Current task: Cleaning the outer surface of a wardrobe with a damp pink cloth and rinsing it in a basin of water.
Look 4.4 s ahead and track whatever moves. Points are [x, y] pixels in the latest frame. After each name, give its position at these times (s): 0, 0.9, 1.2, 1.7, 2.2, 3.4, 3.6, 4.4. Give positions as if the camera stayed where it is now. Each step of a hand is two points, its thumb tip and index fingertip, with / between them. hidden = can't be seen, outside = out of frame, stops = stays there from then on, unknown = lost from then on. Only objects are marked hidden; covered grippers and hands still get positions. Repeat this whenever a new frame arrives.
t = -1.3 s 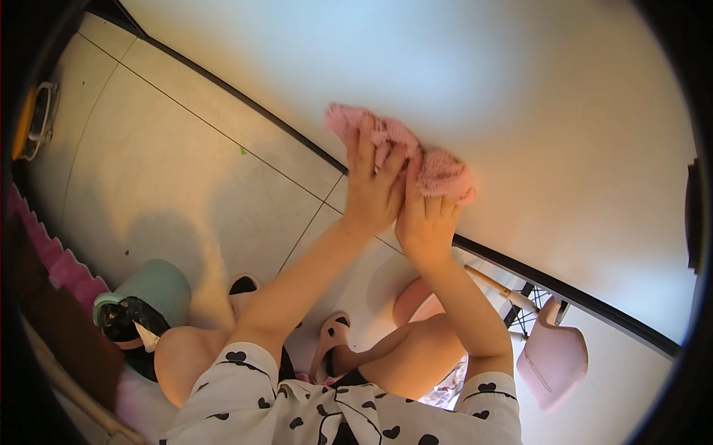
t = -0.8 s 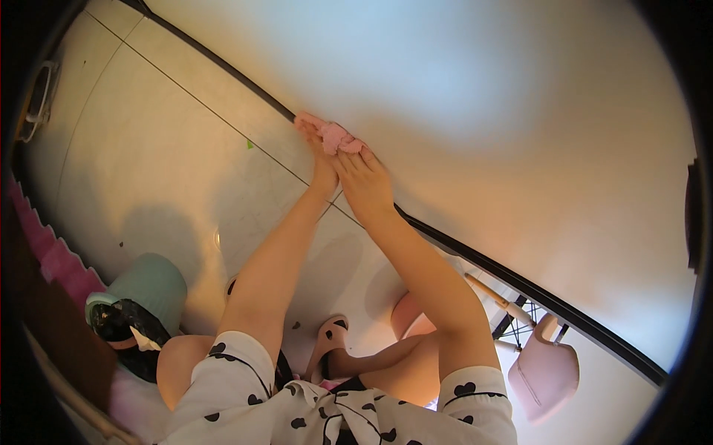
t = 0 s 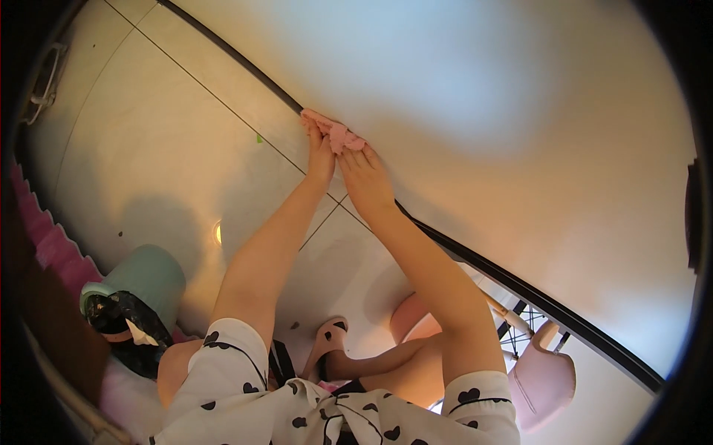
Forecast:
pink cloth: [339, 135] [380, 188] [401, 215] [470, 256] [504, 270] [463, 231] [522, 262] [474, 191]
left hand: [310, 123]/[300, 111] [379, 186]/[372, 170] [397, 212]/[401, 206] [466, 259]/[470, 262] [493, 264]/[500, 266] [471, 234]/[448, 208] [517, 285]/[488, 238] [501, 226]/[477, 177]
right hand: [337, 168]/[330, 145] [387, 222]/[383, 200] [409, 239]/[407, 221] [466, 290]/[468, 271] [485, 288]/[488, 275] [457, 268]/[462, 250] [482, 267]/[502, 251] [460, 242]/[480, 225]

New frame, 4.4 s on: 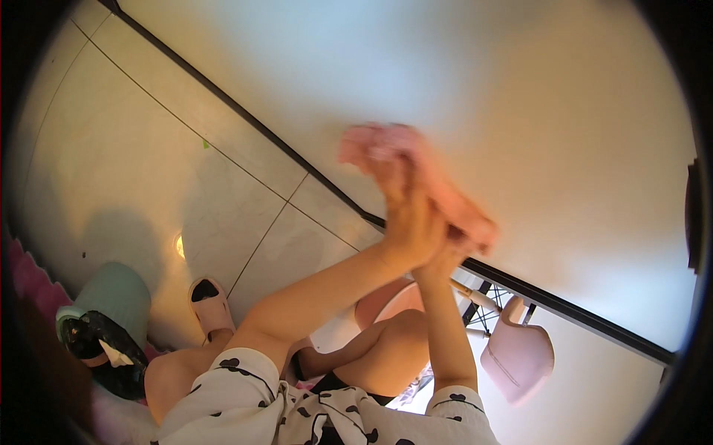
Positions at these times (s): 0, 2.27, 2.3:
pink cloth: [423, 178] [586, 310] [577, 311]
left hand: [451, 208]/[422, 163] [586, 322]/[598, 316] [578, 323]/[591, 315]
right hand: [416, 229]/[434, 210] [558, 320]/[576, 314] [551, 321]/[567, 315]

